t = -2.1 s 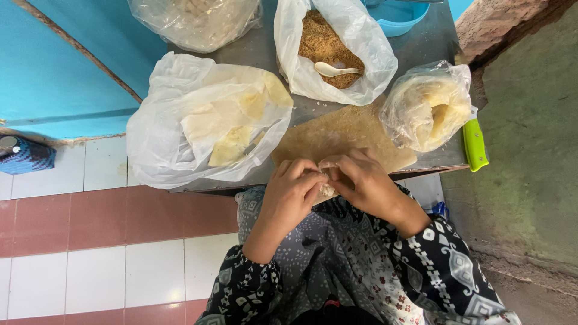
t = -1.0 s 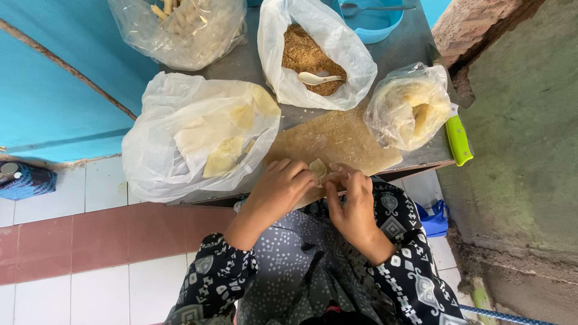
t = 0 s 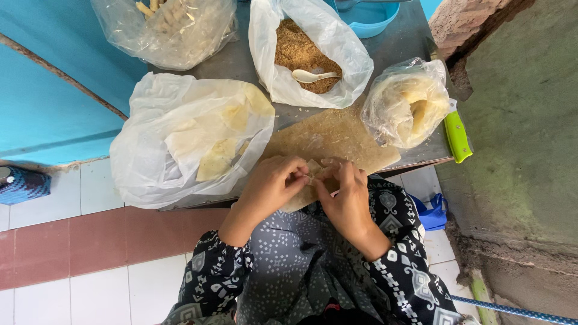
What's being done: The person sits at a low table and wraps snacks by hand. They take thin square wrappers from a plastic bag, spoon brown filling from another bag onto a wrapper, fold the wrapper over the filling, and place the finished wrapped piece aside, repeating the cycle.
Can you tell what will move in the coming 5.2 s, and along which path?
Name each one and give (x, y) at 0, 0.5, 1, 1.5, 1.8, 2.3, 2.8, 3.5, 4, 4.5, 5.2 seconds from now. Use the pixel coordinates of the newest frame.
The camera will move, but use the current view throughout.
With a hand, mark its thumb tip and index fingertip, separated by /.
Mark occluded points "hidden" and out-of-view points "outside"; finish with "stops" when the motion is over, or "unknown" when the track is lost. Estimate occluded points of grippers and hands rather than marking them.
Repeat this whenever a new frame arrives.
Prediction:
thin pale snack wrapper with filling: (312, 175) (314, 174) (312, 175) (313, 176) (317, 178) (309, 175) (309, 174) (309, 165) (283, 160) hidden hidden
left hand: (306, 179)/(301, 174) (305, 184)/(303, 176) (303, 179)/(298, 178) (308, 187)/(309, 179) (309, 185)/(307, 177) (297, 190)/(299, 166) (279, 178)/(271, 153) (259, 153)/(242, 130) (192, 137)/(180, 126) (205, 145)/(198, 142) (217, 147)/(219, 142)
right hand: (317, 182)/(325, 164) (320, 185)/(324, 174) (321, 179)/(327, 162) (322, 178)/(325, 162) (318, 187)/(324, 168) (321, 184)/(318, 166) (313, 180)/(314, 155) (318, 169)/(319, 138) (292, 160)/(283, 122) (221, 15)/outside (276, 110)/(274, 86)

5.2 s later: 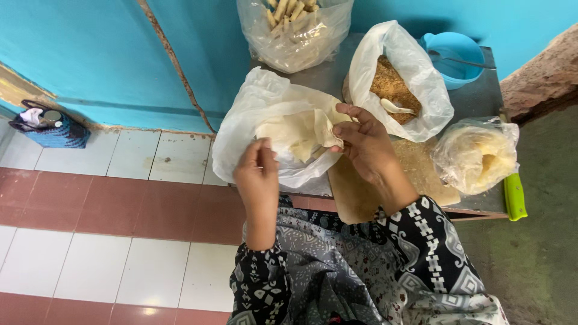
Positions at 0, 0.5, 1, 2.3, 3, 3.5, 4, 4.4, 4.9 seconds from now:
thin pale snack wrapper: (325, 129) (342, 171) (352, 183) (359, 192) (365, 202) (368, 205) (368, 204) (364, 201) (365, 197)
small white spoon: (394, 107) (394, 107) (394, 107) (394, 107) (378, 113) (400, 90) (389, 106) (405, 121) (391, 200)
left hand: (272, 147)/(273, 143) (330, 168)/(339, 167) (334, 179)/(334, 168) (346, 194)/(343, 176) (349, 204)/(347, 187) (352, 209)/(350, 190) (351, 208)/(350, 191) (348, 202)/(346, 186) (348, 198)/(347, 182)
right hand: (337, 129)/(338, 108) (372, 178)/(380, 154) (384, 181)/(390, 169) (389, 203)/(369, 174) (390, 111)/(386, 98) (411, 103)/(410, 71) (402, 111)/(401, 90) (420, 135)/(429, 118) (403, 217)/(400, 202)

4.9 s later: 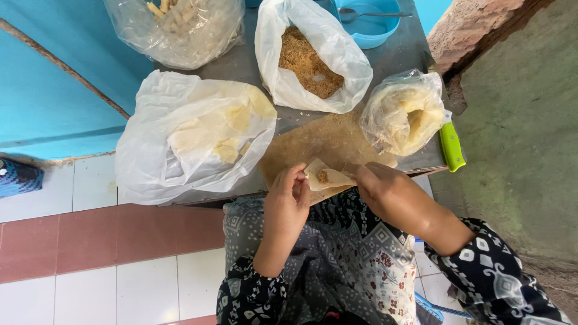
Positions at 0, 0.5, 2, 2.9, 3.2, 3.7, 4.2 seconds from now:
thin pale snack wrapper: (322, 176) (328, 176) (319, 175) (317, 177) (320, 174) (315, 173) (312, 169)
small white spoon: (337, 177) (328, 182) (317, 93) stops
left hand: (306, 181)/(301, 165) (316, 182)/(309, 164) (319, 187)/(313, 164) (317, 189)/(312, 162) (315, 190)/(314, 178) (313, 193)/(311, 183) (309, 189)/(308, 179)
right hand: (360, 188)/(354, 175) (355, 217)/(335, 200) (323, 179)/(323, 140) (329, 187)/(332, 164) (334, 199)/(321, 180) (326, 196)/(315, 179) (320, 178)/(326, 159)

